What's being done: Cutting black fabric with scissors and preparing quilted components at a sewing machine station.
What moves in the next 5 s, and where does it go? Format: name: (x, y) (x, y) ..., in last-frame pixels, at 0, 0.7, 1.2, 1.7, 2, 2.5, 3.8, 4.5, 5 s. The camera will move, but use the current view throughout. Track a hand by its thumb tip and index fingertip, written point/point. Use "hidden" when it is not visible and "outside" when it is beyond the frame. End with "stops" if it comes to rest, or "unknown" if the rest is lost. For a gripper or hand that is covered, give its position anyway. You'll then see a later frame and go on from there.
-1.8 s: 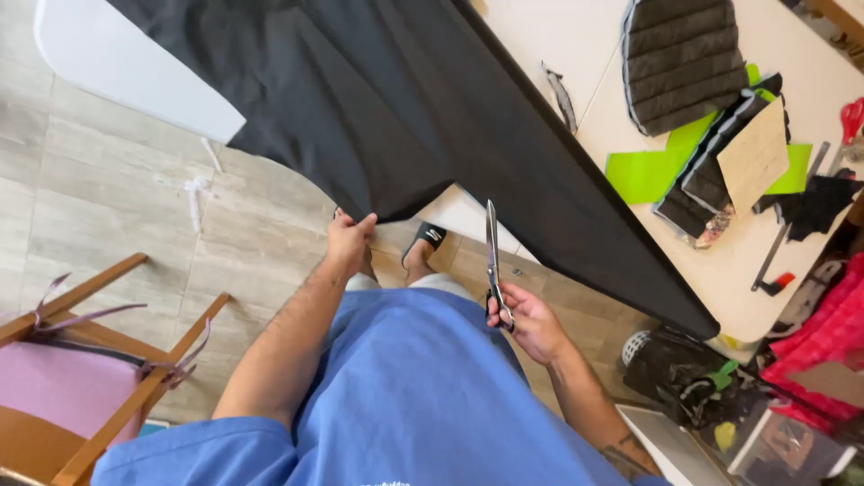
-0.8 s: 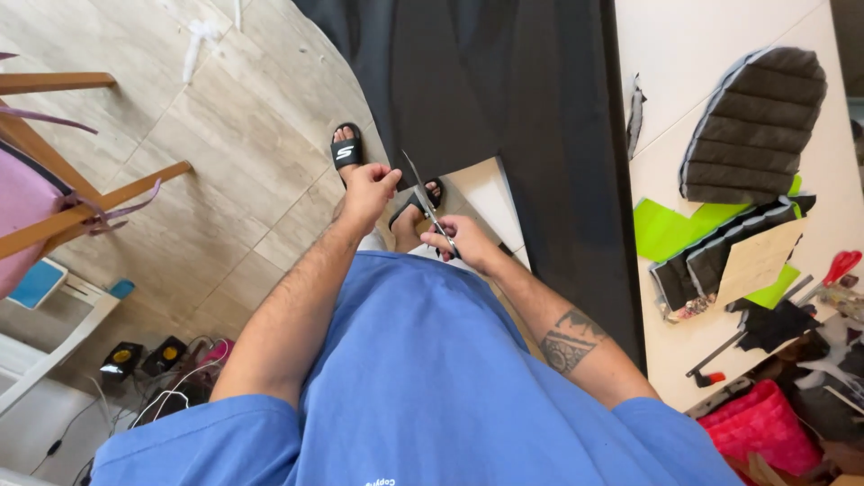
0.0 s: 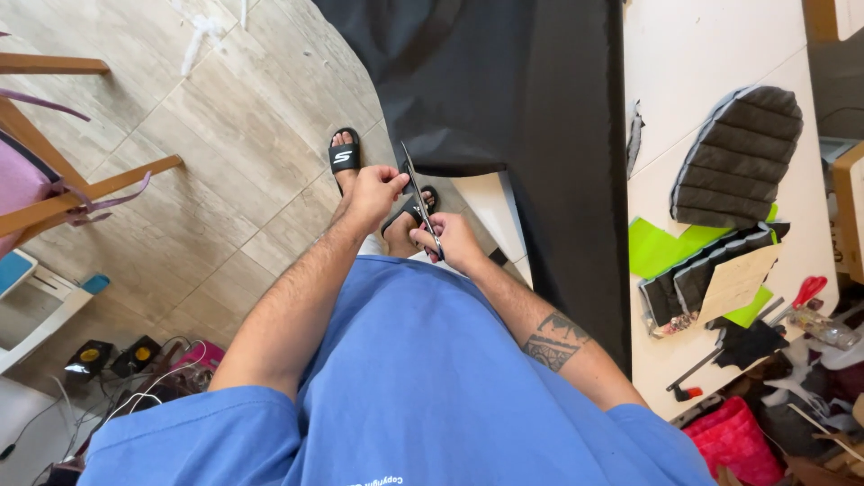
large metal scissors: (421, 204) (410, 165) (398, 130) (380, 76) (373, 48) (468, 234) (447, 218) (375, 224) (351, 215)
roll of black fabric: (567, 149) (566, 134) (561, 119) (563, 107) (565, 106) (565, 106) (559, 133) (547, 144) (554, 147)
narrow black fabric strip: hidden (403, 164) (400, 154) (398, 147) (371, 126) (288, 95) hidden hidden hidden
left hand: (405, 178)/(405, 183) (407, 184)/(405, 189) (409, 194)/(404, 199) (407, 200)/(400, 203) (400, 203)/(394, 202) (356, 115)/(319, 102) (402, 162)/(393, 149) (406, 169)/(396, 160) (409, 169)/(401, 165)
right hand: (412, 233)/(418, 234) (401, 192)/(409, 198) (394, 161)/(399, 165) (371, 114)/(381, 121) (367, 89)/(378, 94) (452, 258)/(464, 260) (426, 217)/(415, 230) (352, 224)/(346, 225) (321, 211)/(321, 213)

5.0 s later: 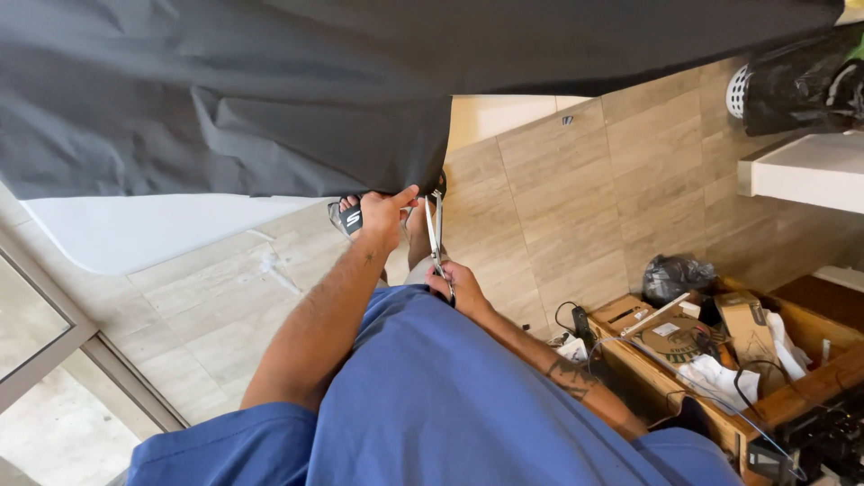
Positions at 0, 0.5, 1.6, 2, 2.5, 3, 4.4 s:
large metal scissors: (437, 252) (420, 226) (414, 193) (415, 169) (421, 131) (426, 96) (431, 114)
roll of black fabric: (445, 38) (446, 43) (451, 43) (443, 36) (433, 11) outside (433, 2)
left hand: (417, 187)/(411, 191) (403, 183)/(394, 184) (403, 193)/(393, 204) (400, 193)/(388, 210) (407, 201)/(395, 218) (408, 218)/(400, 232) (368, 13)/outside
right hand: (424, 277)/(426, 275) (403, 245)/(406, 246) (394, 213)/(400, 221) (396, 188)/(403, 198) (401, 153)/(409, 168) (409, 124)/(417, 134) (418, 138)/(424, 142)

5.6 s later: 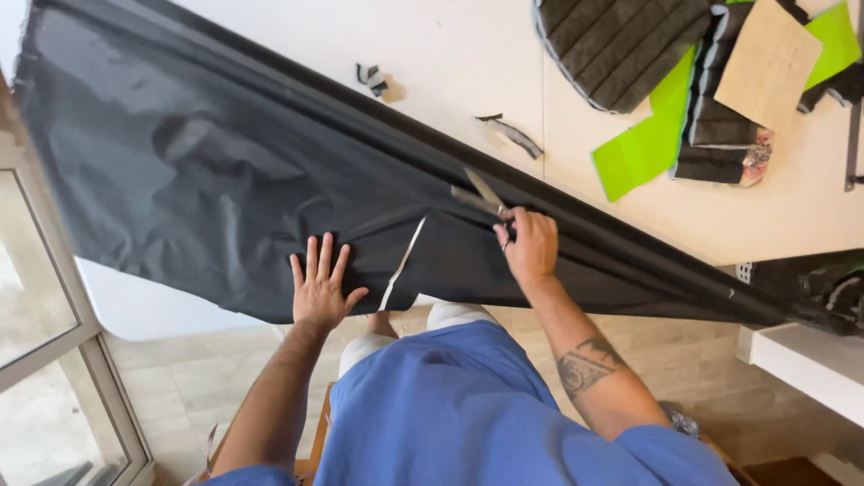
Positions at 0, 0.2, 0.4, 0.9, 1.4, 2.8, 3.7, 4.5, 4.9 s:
large metal scissors: (495, 208) (504, 194) (502, 195) (506, 217) (415, 319) (435, 252) (465, 237) (467, 227) (425, 201)
roll of black fabric: (452, 189) (452, 186) (439, 179) (449, 171) (438, 187) (461, 188) (450, 177) stops
left hand: (369, 289)/(347, 246) (360, 315)/(338, 272) (352, 314)/(322, 277) (311, 299)/(263, 309) (312, 335)/(306, 329) (308, 352)/(305, 345) (323, 315)/(276, 324) (361, 307)/(300, 297) (362, 308)/(300, 298)
right hand: (495, 227)/(511, 217) (507, 215)/(524, 196) (509, 221)/(522, 203) (492, 243)/(509, 232) (403, 341)/(403, 344) (422, 271)/(426, 275) (468, 262)/(471, 258) (477, 252)/(479, 247) (438, 228)/(441, 224)

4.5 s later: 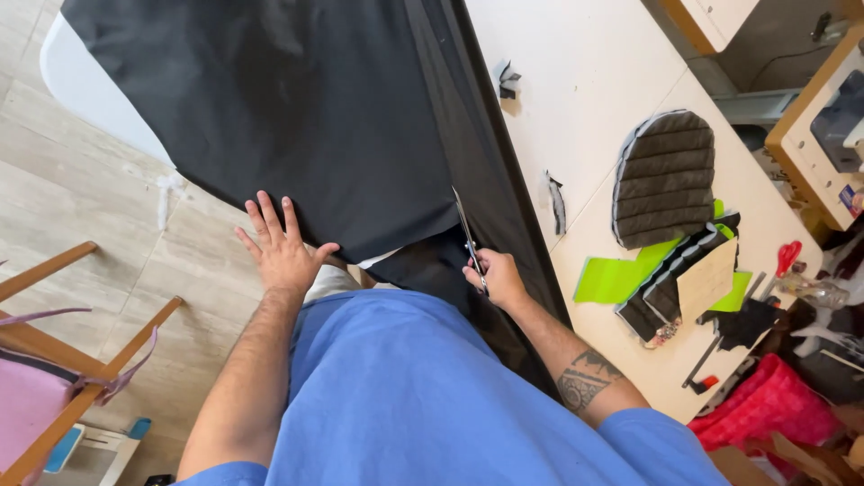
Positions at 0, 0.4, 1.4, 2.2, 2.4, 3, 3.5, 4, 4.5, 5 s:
large metal scissors: (471, 246) (460, 201) outside (590, 257) (642, 224) (671, 152) (471, 102) (399, 102) (410, 88) (415, 118)
rounded black quilted panel: (664, 178) (664, 178) (664, 178) (664, 178) (664, 178) (692, 131) (367, 186) (342, 166) (329, 139) (339, 171)
black fabric piece: hidden hidden (370, 185) (308, 149) (308, 149) (308, 149) (308, 149) (344, 154) (325, 148) (333, 168)
left hand: (336, 248)/(286, 198) (337, 250)/(286, 199) (351, 253)/(300, 204) (255, 193)/(179, 167) (243, 201)/(174, 177) (265, 263)/(226, 234) (303, 234)/(263, 215) (290, 203)/(252, 171) (288, 238)/(267, 215) (305, 261)/(288, 237)
right hand: (466, 271)/(469, 268) (455, 230)/(459, 229) outside (561, 255)/(568, 272) (608, 228)/(637, 239) (657, 170)/(680, 158) (435, 164)/(454, 128) (413, 138)/(412, 111) (418, 135)/(421, 114) (420, 157)/(424, 135)

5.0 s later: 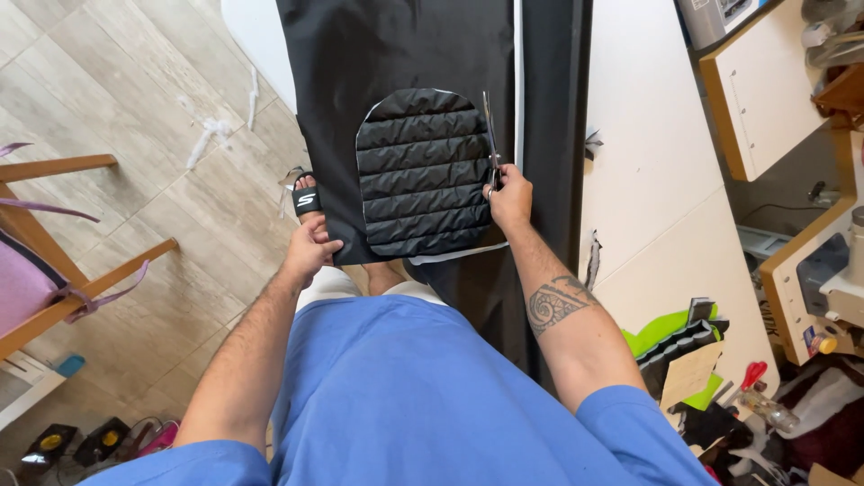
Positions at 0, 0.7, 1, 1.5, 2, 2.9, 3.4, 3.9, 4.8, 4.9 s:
large metal scissors: (493, 153) (525, 212) (447, 247) (329, 183) (207, 116) (247, 86) (246, 88) (277, 83) (339, 77) (339, 79)
black fabric piece: (412, 169) (426, 146) stops
left hand: (344, 243)/(335, 216) (301, 188)/(288, 163) (270, 98)/(274, 79) (275, 60)/(274, 62) (288, 50)/(277, 47) (321, 36)/(373, 19) stops
right hand: (485, 186)/(494, 169) (499, 230)/(517, 226) (416, 257)/(427, 257) (294, 187)/(303, 190) (157, 99)/(170, 108) (212, 63)/(218, 72) (208, 65)/(210, 73) (241, 56)/(240, 64) (308, 57)/(303, 64) (307, 58)/(304, 64)

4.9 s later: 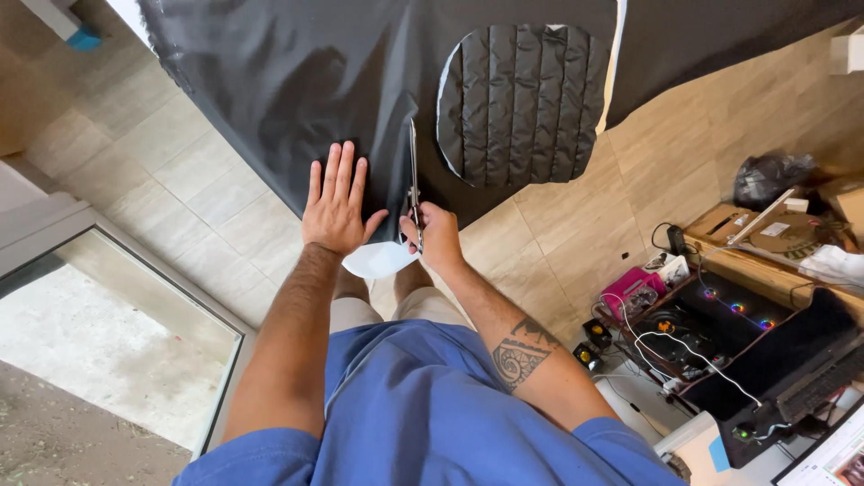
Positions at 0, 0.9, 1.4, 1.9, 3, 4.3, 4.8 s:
large metal scissors: (414, 192) (411, 112) (413, 61) (411, 41) (656, 43) stops
rounded black quilted panel: (521, 105) (521, 105) (521, 105) (521, 105) (521, 105) (532, 119) (644, 324)
black fabric piece: (499, 119) (499, 119) (499, 119) (499, 119) (499, 119) (576, 114) (716, 362)
black fabric piece: hidden (293, 84) (293, 84) (293, 84) (293, 84) (298, 68) (548, 156)
right hand: (401, 220)/(405, 222) (395, 144)/(403, 149) (397, 101)/(404, 110) (398, 86)/(406, 93) (626, 58)/(650, 60) (602, 115)/(618, 103) (672, 385)/(674, 387)

